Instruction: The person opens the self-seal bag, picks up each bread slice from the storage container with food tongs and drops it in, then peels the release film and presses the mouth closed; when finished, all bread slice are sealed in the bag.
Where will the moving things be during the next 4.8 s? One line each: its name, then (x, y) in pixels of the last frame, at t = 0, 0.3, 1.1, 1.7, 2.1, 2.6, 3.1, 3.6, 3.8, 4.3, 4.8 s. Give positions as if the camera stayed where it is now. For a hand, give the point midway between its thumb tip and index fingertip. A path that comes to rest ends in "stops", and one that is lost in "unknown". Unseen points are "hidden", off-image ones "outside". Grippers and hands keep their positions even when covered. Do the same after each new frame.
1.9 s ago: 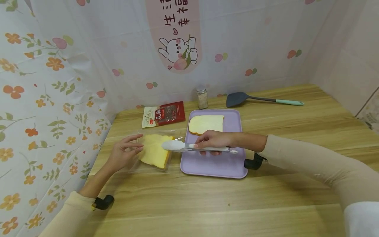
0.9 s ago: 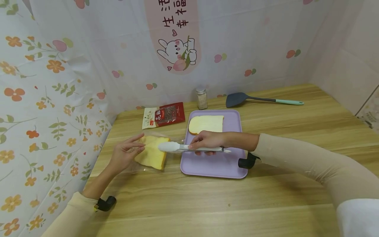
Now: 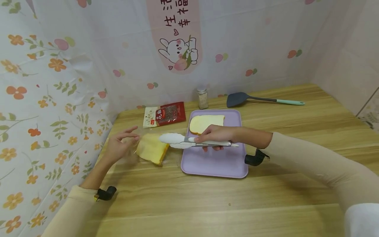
white-tipped metal food tongs: (197, 142) (206, 135) (208, 137) (221, 130) (233, 127) (245, 127) (255, 128) (262, 127) (262, 125) (259, 124) (274, 124)
bread slice: (207, 123) (207, 123) (207, 123) (207, 123) (207, 123) (207, 123) (207, 123) (207, 123) (207, 123) (207, 123) (214, 125)
left hand: (140, 139) (137, 138) (139, 136) (139, 132) (139, 131) (142, 129) (143, 133) (143, 134) (144, 133) (141, 133) (139, 133)
right hand: (200, 146) (208, 139) (210, 140) (223, 132) (234, 129) (248, 129) (258, 130) (262, 128) (261, 127) (258, 126) (273, 125)

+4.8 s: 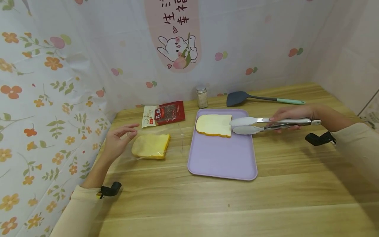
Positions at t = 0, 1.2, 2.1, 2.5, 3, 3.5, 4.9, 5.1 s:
white-tipped metal food tongs: (274, 124) (271, 123) (270, 126) (270, 138) (264, 150) (251, 151) (250, 150) (245, 150)
bread slice: (214, 125) (213, 124) (212, 124) (212, 120) (200, 131) (189, 137) (188, 138) (183, 138)
left hand: (137, 133) (142, 132) (142, 134) (142, 134) (141, 133) (142, 134) (142, 134) (148, 133)
right hand: (273, 125) (270, 124) (265, 130) (267, 139) (262, 152) (249, 154) (248, 152) (244, 152)

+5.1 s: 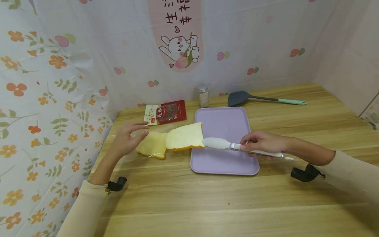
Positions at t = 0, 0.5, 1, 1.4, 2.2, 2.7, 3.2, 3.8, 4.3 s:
white-tipped metal food tongs: (246, 149) (238, 152) (226, 151) (218, 149) (216, 149) (215, 152) (212, 153) (211, 151) (211, 149)
bread slice: (152, 145) (153, 145) (152, 147) (152, 151) (152, 155) stops
bread slice: (185, 137) (180, 139) (171, 140) (165, 139) (163, 140) (163, 140) stops
right hand: (245, 152) (236, 154) (224, 154) (216, 152) (215, 152) (209, 150) (205, 153) (203, 152) (203, 148)

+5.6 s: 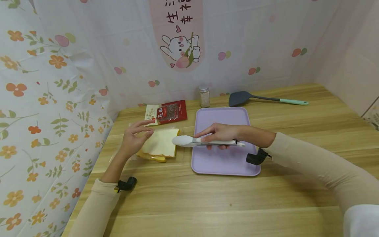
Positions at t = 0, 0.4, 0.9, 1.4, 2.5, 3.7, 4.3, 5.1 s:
white-tipped metal food tongs: (208, 142) (209, 140) (209, 141) (211, 140) (206, 146) (267, 130) (287, 129) (292, 133)
right hand: (200, 140) (202, 139) (203, 139) (205, 139) (200, 143) (267, 125) (286, 124) (294, 126)

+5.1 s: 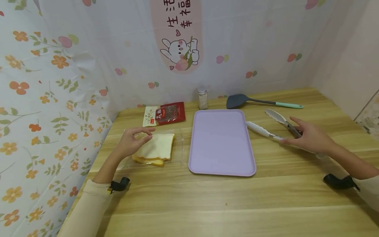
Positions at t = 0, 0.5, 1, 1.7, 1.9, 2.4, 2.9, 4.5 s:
clear self-seal bag: (153, 147) (153, 147) (153, 147) (154, 146) (154, 146) (156, 147) (155, 147) (155, 116)
bread slice: (150, 161) (150, 161) (150, 161) (150, 161) (150, 161) (150, 161) (150, 161) (156, 120)
bread slice: (155, 147) (155, 147) (155, 147) (155, 147) (155, 147) (155, 147) (155, 147) (160, 135)
left hand: (154, 137) (154, 138) (153, 138) (159, 126) (162, 127) (168, 132) (168, 131) (124, 98)
right hand: (289, 128) (291, 130) (285, 128) (214, 147) (193, 156) (175, 167) (170, 171) (184, 101)

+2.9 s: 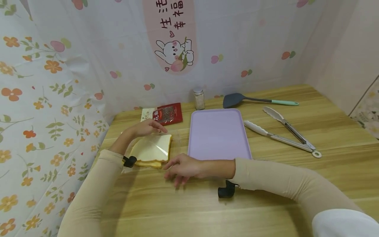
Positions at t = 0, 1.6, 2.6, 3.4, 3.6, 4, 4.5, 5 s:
clear self-seal bag: (152, 149) (150, 118) (141, 140) (160, 157) (159, 160) (172, 162) (176, 163) (176, 162)
bread slice: (149, 164) (152, 122) (143, 148) (169, 159) (169, 161) (177, 166) stops
bread slice: (152, 148) (156, 136) (135, 156) (154, 162) (156, 165) (162, 167) stops
left hand: (164, 132) (118, 101) (133, 107) (183, 126) (186, 129) (196, 133) (200, 131) (201, 133)
right hand: (168, 173) (178, 103) (164, 158) (192, 178) (192, 182) (210, 179) (213, 139) (207, 134)

